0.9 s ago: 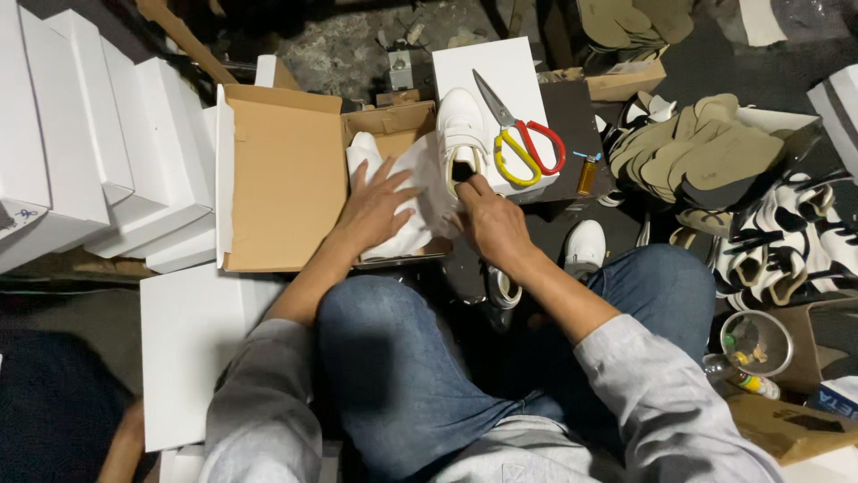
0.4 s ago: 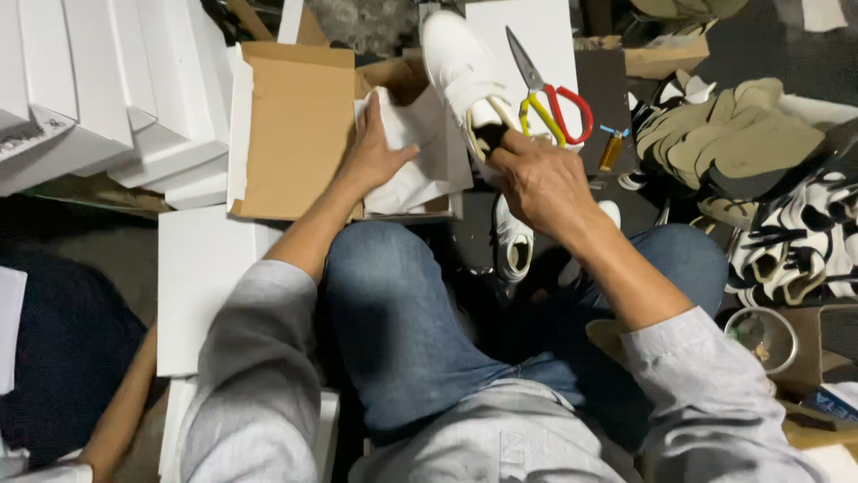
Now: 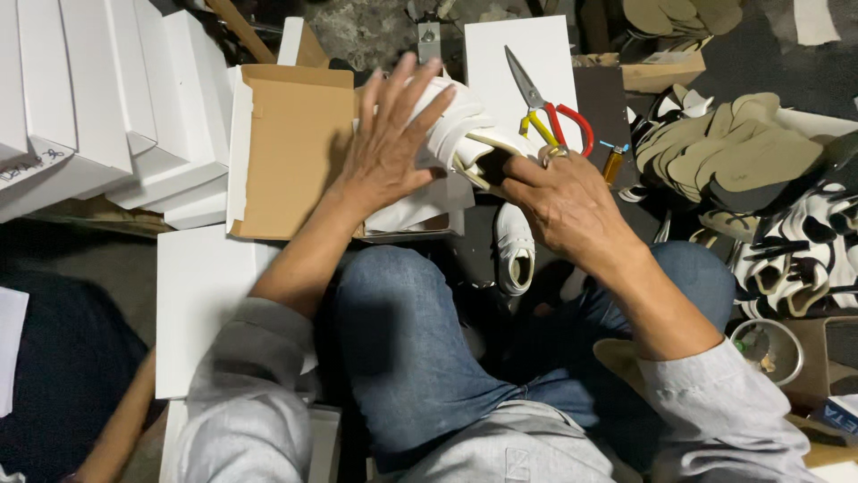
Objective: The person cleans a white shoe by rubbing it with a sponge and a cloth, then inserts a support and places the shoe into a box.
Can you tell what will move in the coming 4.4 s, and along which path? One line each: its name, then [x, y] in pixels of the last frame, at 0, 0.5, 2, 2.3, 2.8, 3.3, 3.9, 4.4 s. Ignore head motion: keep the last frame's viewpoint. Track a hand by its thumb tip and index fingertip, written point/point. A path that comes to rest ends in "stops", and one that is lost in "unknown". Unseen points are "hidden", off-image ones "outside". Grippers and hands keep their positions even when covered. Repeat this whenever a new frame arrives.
white strap sneaker: [459, 134] [410, 140] [439, 153] hidden hidden hidden hidden hidden
white shoebox with hinged lid: [335, 154] [335, 154] [363, 143] [405, 147] [403, 150] [406, 152] [403, 175] [417, 107]
left hand: [452, 184]/[445, 95] [423, 141]/[401, 134] [219, 221]/[214, 223] [358, 194]/[359, 165] [417, 271]/[397, 194] [408, 254]/[416, 202] [397, 193]/[359, 197] [355, 169]/[351, 146]
right hand: [522, 193]/[519, 200] [501, 180]/[502, 148] [469, 199]/[478, 203] [481, 195]/[454, 195] [451, 191]/[455, 183] [452, 195]/[461, 191] [451, 187]/[458, 193] [485, 98]/[490, 105]

